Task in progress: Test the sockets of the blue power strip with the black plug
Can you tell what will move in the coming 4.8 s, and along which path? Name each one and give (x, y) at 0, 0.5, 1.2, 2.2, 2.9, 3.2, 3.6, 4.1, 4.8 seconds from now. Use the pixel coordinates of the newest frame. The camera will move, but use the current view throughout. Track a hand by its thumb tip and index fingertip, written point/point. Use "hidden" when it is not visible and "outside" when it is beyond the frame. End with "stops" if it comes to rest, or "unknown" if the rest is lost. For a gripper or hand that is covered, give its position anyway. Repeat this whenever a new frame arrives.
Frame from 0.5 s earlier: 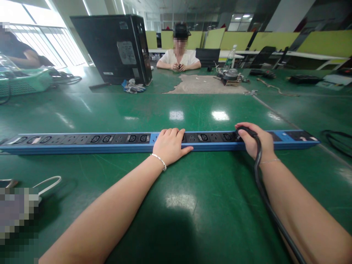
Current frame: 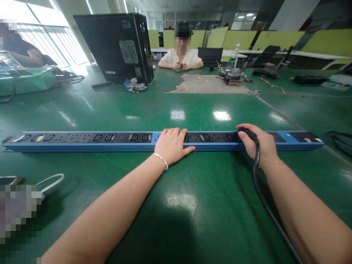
black plug with cable: (244, 133) (244, 135) (244, 136) (246, 136) (258, 133) (268, 134) (281, 135) stops
right hand: (240, 133)/(237, 128) (241, 136)/(238, 130) (241, 138)/(238, 130) (241, 136)/(239, 130) (264, 131)/(256, 127) unknown

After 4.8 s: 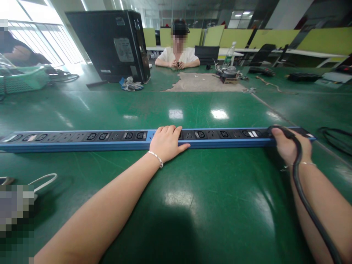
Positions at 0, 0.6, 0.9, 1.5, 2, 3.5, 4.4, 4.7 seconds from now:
black plug with cable: (274, 132) (275, 134) (275, 133) (298, 133) (286, 132) stops
right hand: (274, 131)/(273, 129) (272, 132)/(273, 128) (272, 133)/(273, 129) (304, 132)/(302, 130) (286, 131)/(288, 127) stops

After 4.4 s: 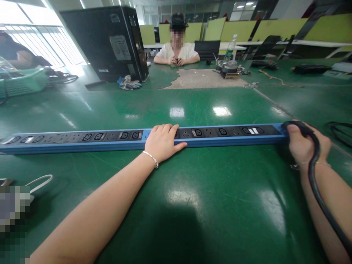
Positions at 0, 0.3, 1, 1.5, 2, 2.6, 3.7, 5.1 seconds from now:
black plug with cable: (289, 128) (288, 129) (288, 129) (288, 129) (282, 126) (282, 126) (282, 125) (285, 126)
right hand: (290, 128)/(292, 122) (288, 129)/(290, 124) (287, 129)/(288, 124) (288, 128)/(290, 124) (283, 126)/(285, 121) (283, 126)/(287, 120) (282, 126)/(287, 120) (286, 125)/(289, 121)

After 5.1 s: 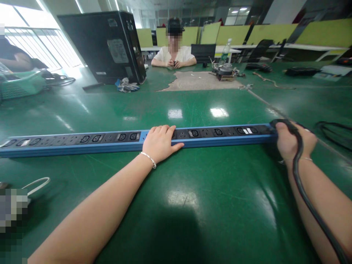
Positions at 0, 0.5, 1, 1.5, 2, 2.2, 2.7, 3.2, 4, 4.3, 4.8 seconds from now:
black plug with cable: (277, 125) (278, 126) (272, 126) (271, 126) (269, 127) (269, 127) (269, 130) (269, 130) (269, 130) (271, 129) (284, 125)
right hand: (278, 125)/(281, 121) (281, 125)/(281, 122) (274, 125)/(276, 121) (274, 126)/(275, 121) (270, 127)/(272, 121) (270, 128)/(272, 122) (270, 129)/(269, 124) (268, 130)/(270, 124) (268, 130)/(270, 125) (269, 130)/(270, 125) (288, 125)/(280, 127)

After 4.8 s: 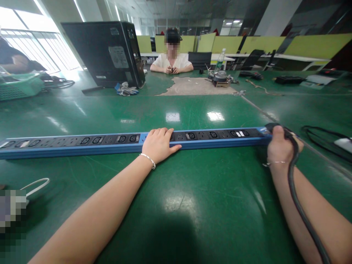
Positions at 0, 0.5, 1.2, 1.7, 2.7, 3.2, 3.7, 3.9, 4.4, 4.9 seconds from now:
black plug with cable: (272, 128) (231, 131) (227, 132) (227, 133) (226, 133) (226, 133) (227, 133) (227, 133) (226, 131) (213, 133)
right hand: (275, 128)/(269, 130) (235, 129)/(234, 126) (226, 131)/(227, 129) (226, 135)/(226, 130) (224, 136)/(223, 126) (224, 136)/(223, 127) (224, 136)/(223, 127) (224, 136)/(223, 127) (223, 134)/(223, 124) (211, 135)/(210, 127)

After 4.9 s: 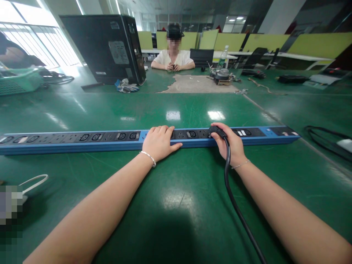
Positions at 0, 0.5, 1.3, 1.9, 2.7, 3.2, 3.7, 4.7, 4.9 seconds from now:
black plug with cable: (215, 131) (211, 129) (189, 132) (184, 130) (181, 132) (181, 134) (185, 136) stops
left hand: (181, 145)/(174, 128) (181, 144)/(174, 128) (181, 144)/(173, 128) (181, 144)/(174, 129) (179, 142)/(174, 128) (179, 142)/(174, 128) (182, 141)/(190, 128) (183, 136)/(190, 130) (182, 136)/(189, 130)
right hand: (213, 134)/(212, 125) (210, 130)/(209, 123) (186, 134)/(184, 126) (181, 132)/(181, 124) (177, 134)/(179, 125) (178, 135)/(179, 127) (188, 137)/(183, 130) (193, 134)/(188, 129) (193, 133)/(188, 129)

